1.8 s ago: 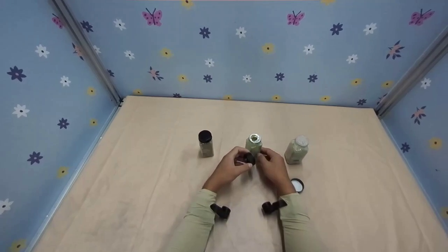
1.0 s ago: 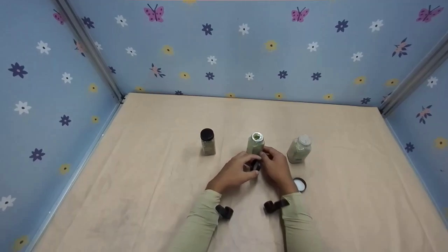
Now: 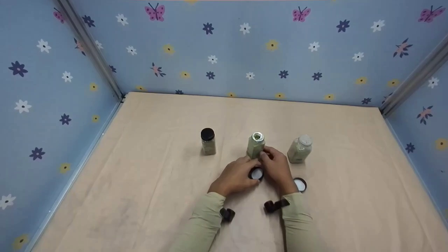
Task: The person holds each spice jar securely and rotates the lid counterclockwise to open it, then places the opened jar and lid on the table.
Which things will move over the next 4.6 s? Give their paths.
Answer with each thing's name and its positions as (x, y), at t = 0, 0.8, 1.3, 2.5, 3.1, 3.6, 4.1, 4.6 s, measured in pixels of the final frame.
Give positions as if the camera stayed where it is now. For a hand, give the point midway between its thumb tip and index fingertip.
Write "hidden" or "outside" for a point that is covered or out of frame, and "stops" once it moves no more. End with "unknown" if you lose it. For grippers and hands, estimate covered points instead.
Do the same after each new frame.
left hand: (255, 170) (254, 172) (250, 164) (204, 155) (201, 149) (200, 147) (199, 144) (199, 142)
right hand: (256, 146) (256, 146) (256, 146) (259, 149) (257, 149) (249, 150) (236, 152) (230, 151)

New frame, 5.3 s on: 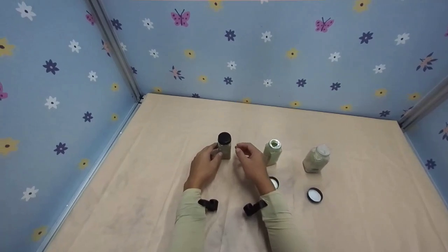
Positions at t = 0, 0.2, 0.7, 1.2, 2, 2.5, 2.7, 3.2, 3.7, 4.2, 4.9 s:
right hand: (232, 144) (229, 141) (224, 135) (224, 135) (222, 136) (222, 136) (221, 137) (222, 136) (220, 137) (224, 138) (224, 138)

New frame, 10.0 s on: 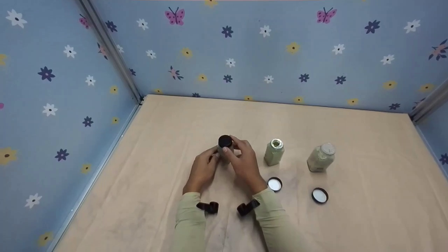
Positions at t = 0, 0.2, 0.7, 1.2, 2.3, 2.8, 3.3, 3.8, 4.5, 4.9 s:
black jar lid with white liner: (225, 141) (225, 141) (225, 141) (225, 141) (225, 141) (225, 140) (224, 139) (224, 138) (224, 135) (231, 133)
right hand: (223, 138) (224, 138) (225, 140) (223, 139) (222, 137) (222, 137) (221, 135) (221, 135) (224, 133) (231, 131)

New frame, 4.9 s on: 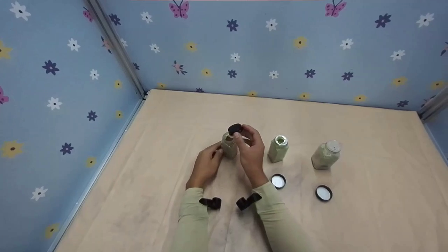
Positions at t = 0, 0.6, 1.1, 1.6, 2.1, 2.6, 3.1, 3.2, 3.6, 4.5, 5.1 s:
black jar lid with white liner: (235, 129) (242, 133) (247, 139) (248, 145) (248, 148) (247, 149) (243, 151) (242, 152) (240, 156) (235, 162) (233, 166)
right hand: (235, 127) (242, 130) (247, 136) (247, 141) (245, 143) (243, 143) (239, 145) (237, 146) (235, 148) (229, 154) (225, 161)

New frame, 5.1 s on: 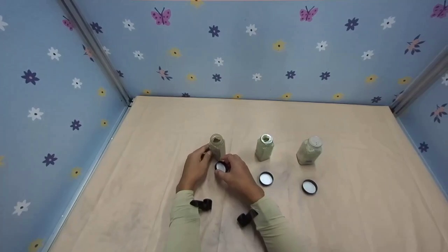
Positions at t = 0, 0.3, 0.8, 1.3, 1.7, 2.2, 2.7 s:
right hand: (214, 163) (213, 163) (212, 164) (213, 163) (214, 160) (218, 160) (234, 160)

